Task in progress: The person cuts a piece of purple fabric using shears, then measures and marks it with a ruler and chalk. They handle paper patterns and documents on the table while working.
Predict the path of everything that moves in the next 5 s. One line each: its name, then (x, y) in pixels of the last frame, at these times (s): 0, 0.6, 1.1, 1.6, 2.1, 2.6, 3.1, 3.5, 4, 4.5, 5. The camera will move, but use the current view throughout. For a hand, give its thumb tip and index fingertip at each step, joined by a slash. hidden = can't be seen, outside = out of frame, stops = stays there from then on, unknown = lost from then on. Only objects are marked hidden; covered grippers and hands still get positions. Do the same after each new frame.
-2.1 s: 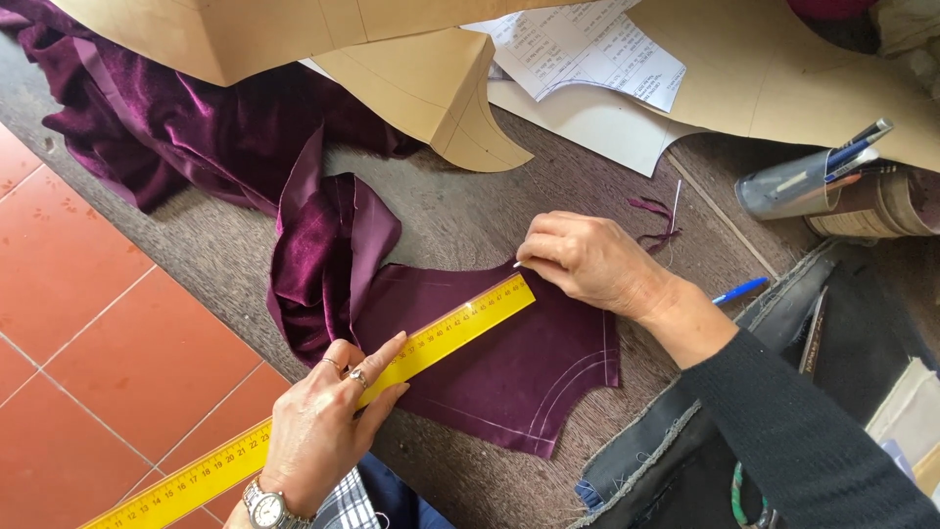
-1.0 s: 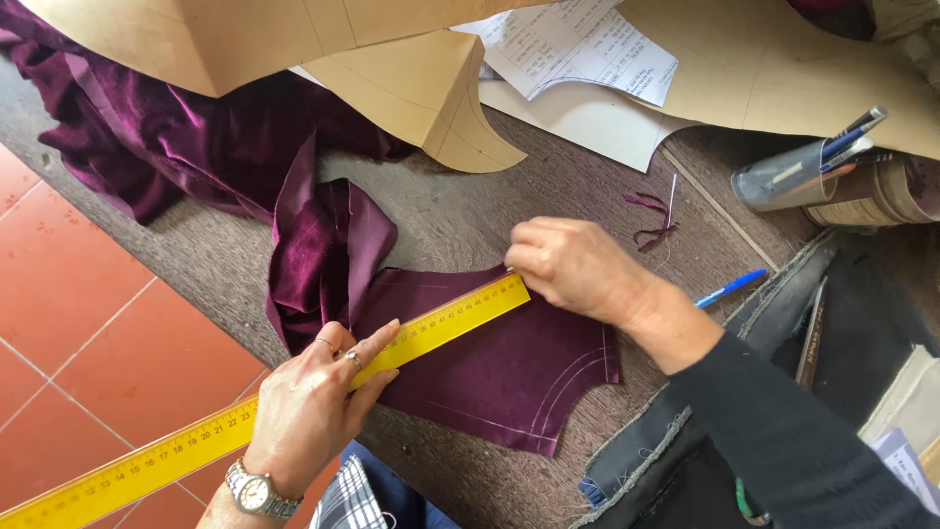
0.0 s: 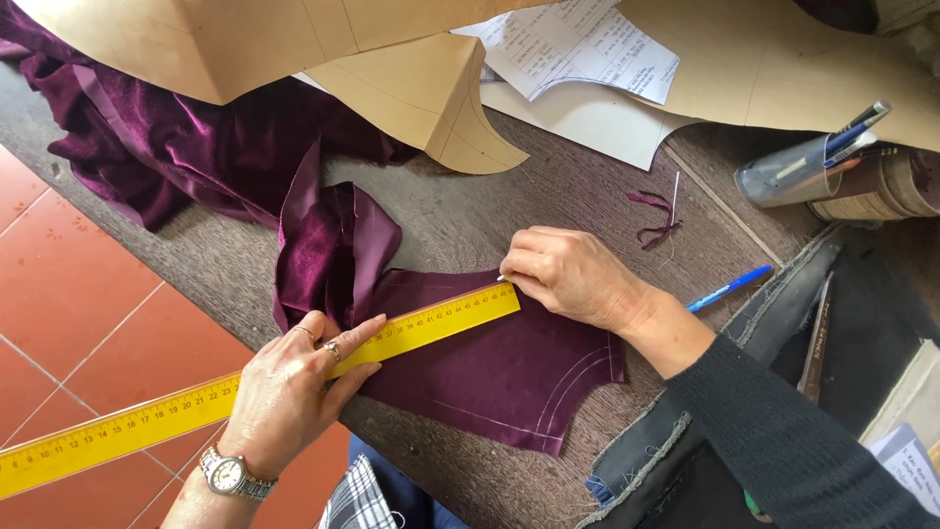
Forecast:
yellow ruler: (220, 400) (214, 386) (208, 381) (183, 366) (184, 365) (169, 351) (155, 340) (155, 339) (152, 335) (127, 328) (128, 321)
white tailor's chalk: (501, 278) (498, 277) (522, 264) (502, 264) (486, 281) (509, 270) (484, 269) (472, 280) (452, 285) (476, 267) (456, 281)
left hand: (373, 366)/(381, 314) (372, 358)/(377, 309) (363, 364)/(373, 311) (343, 353)/(354, 304) (346, 349)/(355, 302) (329, 345)/(341, 300) (316, 323)/(331, 290) (320, 317)/(332, 291) (323, 310)/(334, 290) (303, 310)/(294, 301) (301, 309)/(291, 297)
right hand: (503, 274)/(513, 274) (501, 273)/(512, 275) (525, 267)/(525, 266) (506, 263)/(511, 261) (489, 280)/(497, 279) (513, 269)/(520, 273) (486, 268)/(494, 270) (475, 277)/(485, 280) (466, 280)/(463, 285) (482, 266)/(489, 269) (468, 278)/(472, 281)

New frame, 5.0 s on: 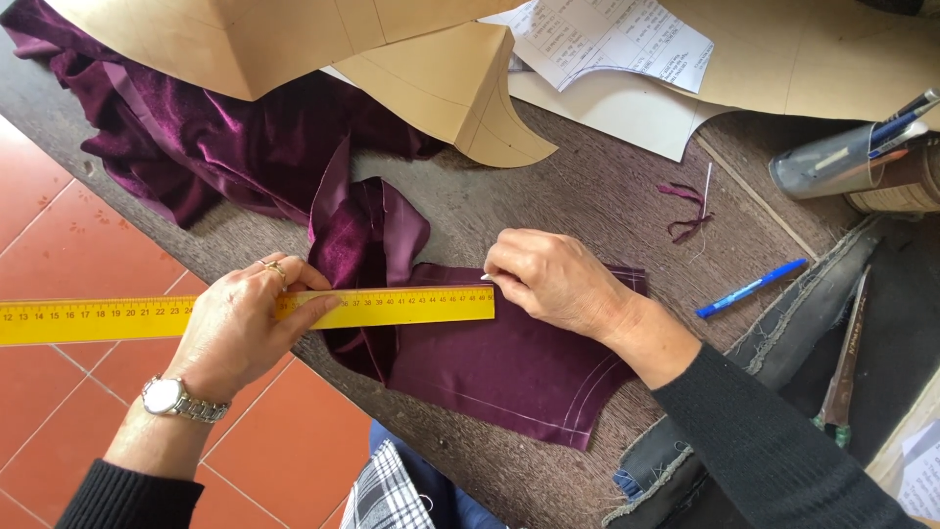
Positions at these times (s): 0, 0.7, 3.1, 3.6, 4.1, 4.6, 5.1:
yellow ruler: (164, 317) (166, 303) (798, 329) stops
white tailor's chalk: (486, 276) (477, 282) (932, 197) outside hidden hidden hidden
right hand: (498, 274)/(502, 277) (487, 275)/(489, 282) outside outside (836, 267)/(841, 264) (621, 331)/(613, 326) (395, 221)/(391, 224)

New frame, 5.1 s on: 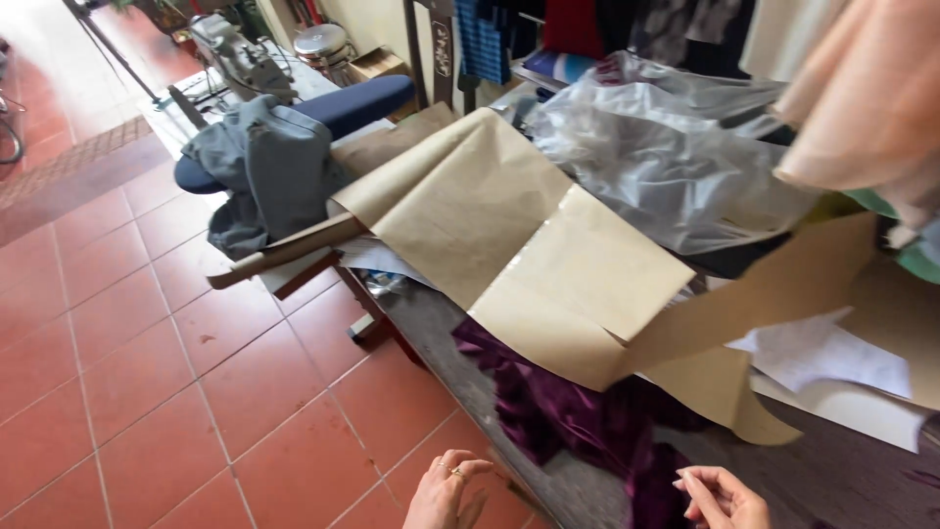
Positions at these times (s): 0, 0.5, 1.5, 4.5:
brown paper pattern pieces: (521, 250) (521, 250) (523, 245) (468, 222)
left hand: (489, 490)/(491, 469) (512, 427)/(501, 377) (650, 350)/(607, 285) (426, 181)/(428, 157)
right hand: (687, 478)/(680, 479) (677, 449)/(670, 447) (801, 520)/(786, 518) (483, 285)/(490, 275)

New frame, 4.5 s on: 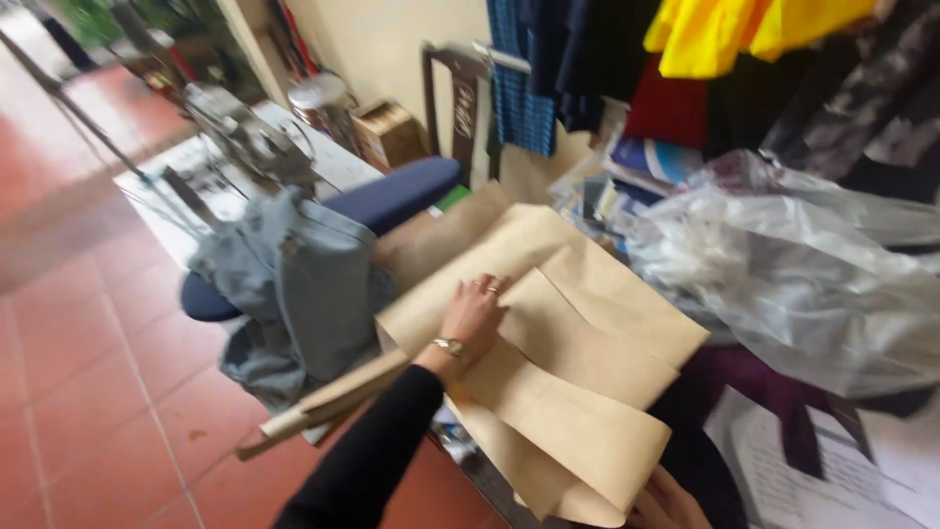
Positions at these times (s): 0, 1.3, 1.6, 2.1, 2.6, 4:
brown paper pattern pieces: (551, 345) (542, 356) (546, 368) (552, 375) (548, 318) (598, 341)
left hand: (508, 309)/(508, 278) (450, 347)/(461, 335) (444, 405)/(409, 368) (510, 469)/(518, 466) (509, 417)/(522, 423) (541, 404)/(562, 376)
right hand: (629, 481)/(622, 451) (634, 503)/(641, 506) (651, 447)/(647, 456) (646, 469)/(648, 487) (693, 417)/(650, 397) (698, 418)/(679, 418)

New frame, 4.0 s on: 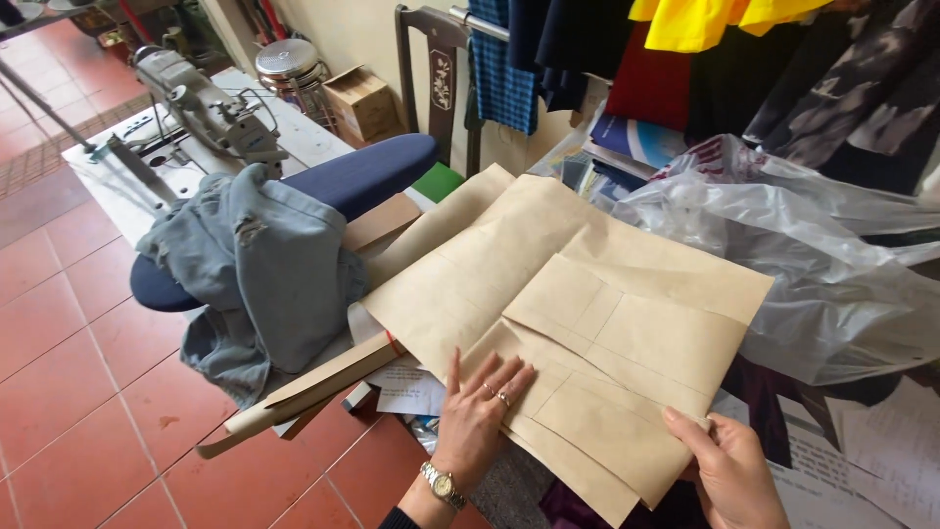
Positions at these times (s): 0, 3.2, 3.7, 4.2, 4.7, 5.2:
brown paper pattern pieces: (573, 331) outside stops
right hand: (671, 409)/(652, 409) outside outside outside outside outside

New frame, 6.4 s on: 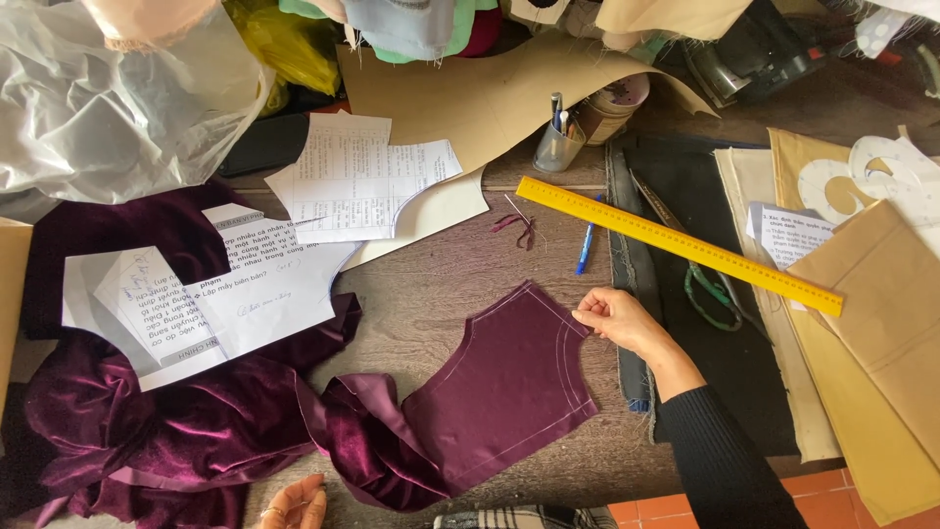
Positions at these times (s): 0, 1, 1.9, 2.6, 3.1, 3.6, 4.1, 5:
left hand: (320, 495)/(318, 479) (324, 493)/(323, 478) (374, 463)/(372, 440) (435, 460)/(440, 418) (432, 463)/(439, 418) (431, 463)/(439, 418) (431, 462)/(439, 417) (419, 405)/(405, 394)

